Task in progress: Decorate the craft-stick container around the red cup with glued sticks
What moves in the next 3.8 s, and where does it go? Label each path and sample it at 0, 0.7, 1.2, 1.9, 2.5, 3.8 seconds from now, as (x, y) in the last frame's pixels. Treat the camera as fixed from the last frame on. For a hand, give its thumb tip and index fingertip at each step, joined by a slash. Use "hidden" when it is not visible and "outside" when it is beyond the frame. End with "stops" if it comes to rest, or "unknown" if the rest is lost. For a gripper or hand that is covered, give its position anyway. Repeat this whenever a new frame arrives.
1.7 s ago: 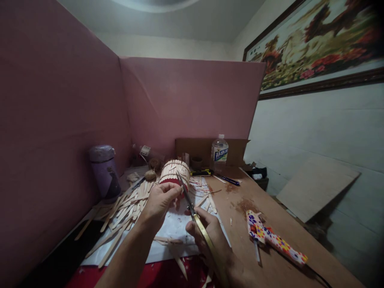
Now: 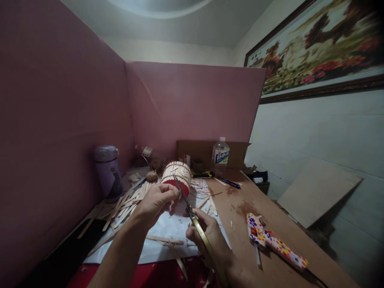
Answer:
gold-handled scissors: (195, 220) (195, 222) (208, 204) (196, 229) stops
red cup covered with craft sticks: (176, 178) (176, 178) (176, 178) (176, 178) (176, 180) (173, 207)
small cut piece of craft stick: (180, 193) (180, 196) (181, 192) (189, 196) hidden hidden
left hand: (183, 194)/(176, 199) (184, 197)/(175, 203) (184, 191)/(180, 195) (190, 194)/(187, 198) unknown
right hand: (184, 228)/(186, 224) (183, 229)/(185, 226) (201, 205)/(207, 197) (196, 195)/(191, 200) (187, 160)/(187, 163) (184, 184)/(182, 188)

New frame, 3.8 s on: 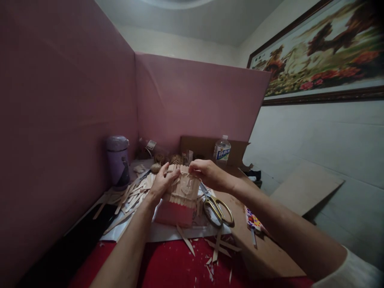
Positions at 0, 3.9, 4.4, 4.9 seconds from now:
left hand: (178, 167)/(168, 162) (183, 173)/(172, 163) (182, 172)/(176, 164) (184, 176)/(176, 163)
right hand: (193, 174)/(191, 177) (186, 204)/(185, 182) (190, 200)/(187, 180) (198, 204)/(193, 183)

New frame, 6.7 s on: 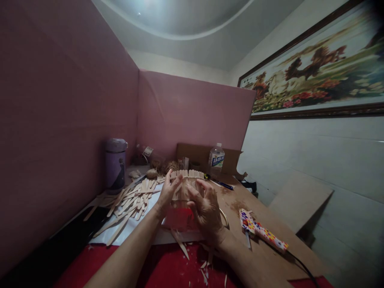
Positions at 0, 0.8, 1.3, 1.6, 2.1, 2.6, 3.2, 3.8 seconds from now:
red cup covered with craft sticks: (184, 199) (184, 199) (185, 199) (185, 199) (188, 200) (187, 200) (186, 201) (179, 184)
small cut piece of craft stick: (188, 189) (187, 185) (191, 185) (192, 185) (197, 187) (192, 184) (193, 183) (200, 185)
left hand: (180, 174)/(173, 168) (187, 178)/(172, 168) (186, 177)/(173, 167) (182, 175)/(173, 168) (186, 176)/(175, 167) (186, 176)/(176, 167) (189, 179)/(175, 168) (191, 179)/(192, 177)
right hand: (189, 203)/(187, 185) (190, 205)/(187, 185) (194, 201)/(191, 184) (195, 200)/(193, 184) (202, 193)/(197, 187) (195, 187)/(192, 187) (198, 186)/(196, 188) (202, 185)/(203, 186)

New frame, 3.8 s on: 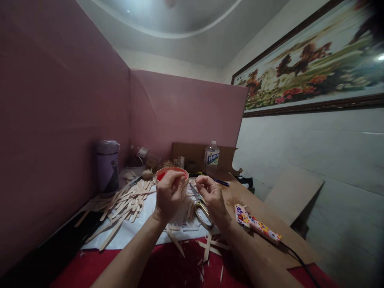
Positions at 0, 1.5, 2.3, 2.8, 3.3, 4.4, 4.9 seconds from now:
small cut piece of craft stick: (194, 183) (187, 176) (189, 180) stops
left hand: (185, 178)/(185, 176) (188, 176)/(184, 182) (193, 177)/(187, 185) stops

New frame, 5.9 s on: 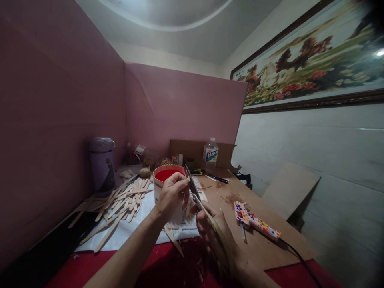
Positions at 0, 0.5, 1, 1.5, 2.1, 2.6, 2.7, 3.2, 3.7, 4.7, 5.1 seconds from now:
gold-handled scissors: (202, 208) (209, 201) (201, 214) (211, 218) stops
red cup covered with craft sticks: (167, 184) (167, 184) (167, 184) (167, 184) (167, 183) (175, 189) (176, 189) (184, 191) (183, 190) (175, 190) (175, 190)
floral hot glue gun: (253, 220) (253, 220) (253, 220) (253, 220) (253, 220) (253, 220) (253, 220) (253, 220) (252, 201) (212, 184) (212, 192)
small cut piece of craft stick: (188, 178) (186, 175) (188, 176) (160, 163) (152, 165) (170, 162) (171, 165) (174, 165) (174, 166) (177, 168) (177, 168)
left hand: (192, 178)/(185, 185) (190, 175)/(185, 182) (191, 177)/(188, 185) (159, 165)/(160, 168) (151, 166)/(151, 168) (164, 163)/(166, 164) (170, 167)/(171, 169) (173, 169)/(172, 171) (174, 168)/(173, 172) (176, 170)/(176, 175) (176, 170)/(176, 175)
right hand: (196, 209)/(193, 217) (208, 205)/(209, 202) (206, 213)/(205, 213) (240, 197)/(238, 197) (180, 185)/(176, 187) (182, 175)/(181, 179) (182, 177)/(179, 180) (257, 224)/(248, 209) (252, 210)/(254, 211) (210, 193)/(217, 206) (208, 200)/(219, 218)

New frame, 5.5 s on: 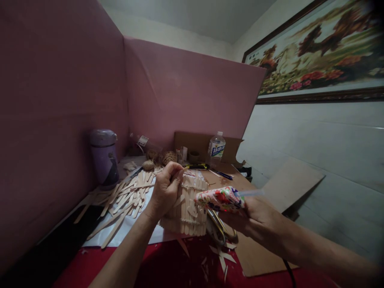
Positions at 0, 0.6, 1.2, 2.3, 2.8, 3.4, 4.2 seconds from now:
floral hot glue gun: (223, 199) (223, 200) (223, 198) (224, 196) (225, 194) (226, 192) (250, 175)

